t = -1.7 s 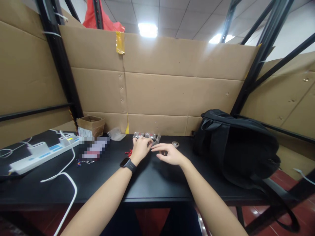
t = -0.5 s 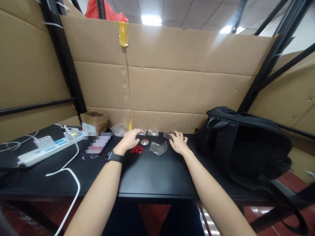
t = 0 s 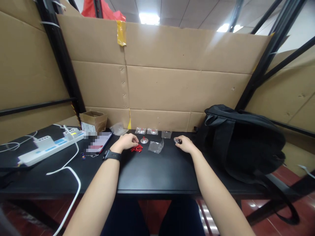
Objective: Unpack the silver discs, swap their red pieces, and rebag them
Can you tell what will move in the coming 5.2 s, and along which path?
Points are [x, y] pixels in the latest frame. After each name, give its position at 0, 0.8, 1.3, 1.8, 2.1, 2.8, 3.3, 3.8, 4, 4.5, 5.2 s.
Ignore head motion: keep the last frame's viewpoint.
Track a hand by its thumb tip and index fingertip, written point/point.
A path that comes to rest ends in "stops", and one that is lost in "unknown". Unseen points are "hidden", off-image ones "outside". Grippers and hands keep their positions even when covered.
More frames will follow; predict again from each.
silver disc: [177, 140] [178, 139] [178, 139] [173, 132] [162, 134] [160, 135] [161, 136] [163, 137] [162, 138] [165, 137] [164, 140]
small red piece: [137, 143] [144, 136] [149, 140] [153, 133] [159, 135] [158, 136] [159, 137] [161, 137] [160, 138] [163, 139] [162, 141]
left hand: [138, 145]/[138, 144] [144, 137]/[146, 137] [149, 139]/[150, 140] [155, 134]/[154, 134] [160, 136]/[159, 135] [160, 137]/[161, 137] [162, 137]/[162, 137] [161, 138]/[161, 138] [161, 138]/[161, 138] [163, 139]/[164, 138] [162, 143]/[161, 131]
right hand: [177, 144]/[175, 140] [177, 143]/[176, 138] [177, 142]/[176, 138] [172, 135]/[173, 131] [163, 140]/[164, 132] [161, 142]/[163, 136] [163, 139]/[163, 137] [162, 139]/[161, 139] [162, 139]/[162, 141] [163, 139]/[164, 142] [163, 143]/[163, 143]

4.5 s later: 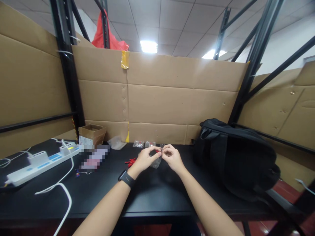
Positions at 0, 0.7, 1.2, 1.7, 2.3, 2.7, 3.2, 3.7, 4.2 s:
small red piece: [160, 153] [159, 155] [157, 152] [158, 151] [157, 152] [150, 176] [153, 178] [156, 151] [156, 152]
left hand: [160, 154]/[161, 152] [160, 158]/[158, 145] [157, 154]/[154, 143] [157, 152]/[155, 148] [158, 154]/[159, 152] [154, 154]/[155, 154] [155, 179]/[154, 177] [157, 152]/[157, 151] [157, 153]/[158, 153]
right hand: [161, 154]/[161, 156] [160, 157]/[161, 157] [163, 156]/[163, 156] [158, 159]/[158, 147] [157, 160]/[157, 147] [159, 158]/[159, 146] [163, 155]/[163, 144] [157, 159]/[158, 146] [156, 160]/[158, 148]

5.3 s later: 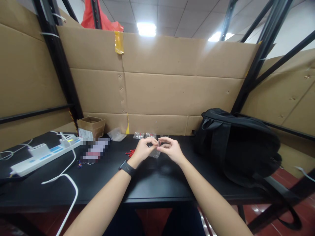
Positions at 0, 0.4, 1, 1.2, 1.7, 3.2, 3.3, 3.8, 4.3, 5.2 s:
silver disc: [158, 144] [158, 144] [159, 143] [159, 142] [159, 143] [135, 145] [135, 145] [143, 137] hidden hidden
left hand: [159, 145]/[157, 147] [159, 144]/[159, 145] [159, 142]/[159, 144] [159, 142]/[158, 144] [159, 143]/[159, 139] [136, 144]/[135, 144] [136, 144]/[135, 144] [144, 137]/[144, 138] [149, 144]/[150, 142] [133, 136]/[133, 138]
right hand: [158, 150]/[158, 140] [158, 151]/[159, 140] [160, 142]/[160, 141] [160, 142]/[159, 142] [161, 142]/[161, 144] [162, 149]/[160, 149] [163, 150]/[162, 150] [162, 147]/[160, 143] [164, 146]/[162, 143] [147, 144]/[146, 145]

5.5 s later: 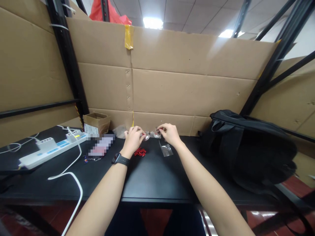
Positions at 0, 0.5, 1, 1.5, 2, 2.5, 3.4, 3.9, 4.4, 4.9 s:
clear plastic bag: [166, 150] [166, 150] [166, 150] [166, 150] [166, 150] [166, 150] [164, 149] [163, 148] [159, 147] [161, 143]
silver disc: [158, 134] [164, 136] [163, 138] [162, 137] [162, 138] [163, 138] [170, 149] [171, 147] [167, 150] [165, 149]
silver disc: [146, 136] [155, 137] [161, 139] [161, 138] [161, 139] [162, 138] [170, 150] [171, 149] [167, 152] [165, 150]
left hand: [145, 135]/[145, 137] [154, 136]/[154, 137] [160, 137]/[160, 137] [159, 137]/[159, 136] [159, 137]/[159, 137] [160, 137]/[160, 137] [163, 156]/[164, 155] [164, 159]/[168, 156] stops
right hand: [160, 130]/[157, 130] [168, 135]/[167, 133] [164, 137]/[164, 132] [166, 138]/[164, 132] [166, 139]/[164, 132] [165, 142]/[164, 133] [172, 154]/[170, 150] [171, 154]/[168, 148] [170, 153]/[167, 149] [170, 151]/[168, 148]

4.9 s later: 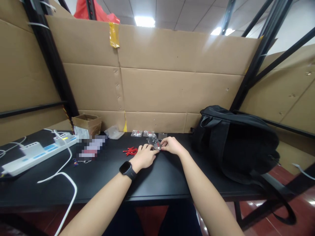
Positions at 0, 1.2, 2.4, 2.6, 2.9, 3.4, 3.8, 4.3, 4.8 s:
clear plastic bag: [153, 141] [154, 144] [154, 143] [155, 143] [154, 145] [155, 148] [154, 144] [153, 143] [148, 138]
silver disc: [158, 147] [155, 149] [154, 144] [155, 144] [155, 146] [156, 148] [155, 144] [153, 143] [148, 138]
left hand: [155, 156]/[160, 152] [149, 158]/[159, 156] [149, 146]/[149, 147] [151, 143]/[149, 146] [150, 145]/[151, 140] [154, 151]/[154, 147] [150, 145]/[151, 147] [150, 145]/[150, 146] [144, 141]/[144, 140]
right hand: [162, 149]/[161, 146] [156, 146]/[158, 141] [159, 144]/[159, 146] [160, 144]/[160, 148] [160, 145]/[161, 149] [161, 150]/[154, 146] [157, 144]/[156, 145] [155, 147]/[156, 142] [159, 140]/[161, 138]

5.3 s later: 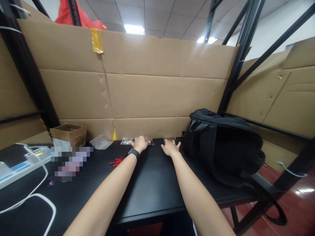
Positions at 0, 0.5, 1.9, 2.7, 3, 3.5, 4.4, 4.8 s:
clear plastic bag: [170, 140] [168, 140] [139, 155] stops
silver disc: hidden hidden [157, 142] [166, 147] [161, 144] [139, 147] stops
small red piece: hidden hidden [125, 164] [130, 154] [134, 153] [138, 149] stops
left hand: [148, 142]/[146, 142] [151, 142]/[154, 141] [127, 162]/[120, 162] [127, 159]/[126, 160] [132, 156]/[131, 156] [139, 150]/[139, 149] [138, 148]/[138, 148] [140, 148]/[142, 146]
right hand: [162, 144]/[164, 141] [161, 147]/[162, 143] [156, 147]/[154, 144] [168, 151]/[165, 145] [161, 147]/[162, 140] [141, 153]/[142, 143] stops

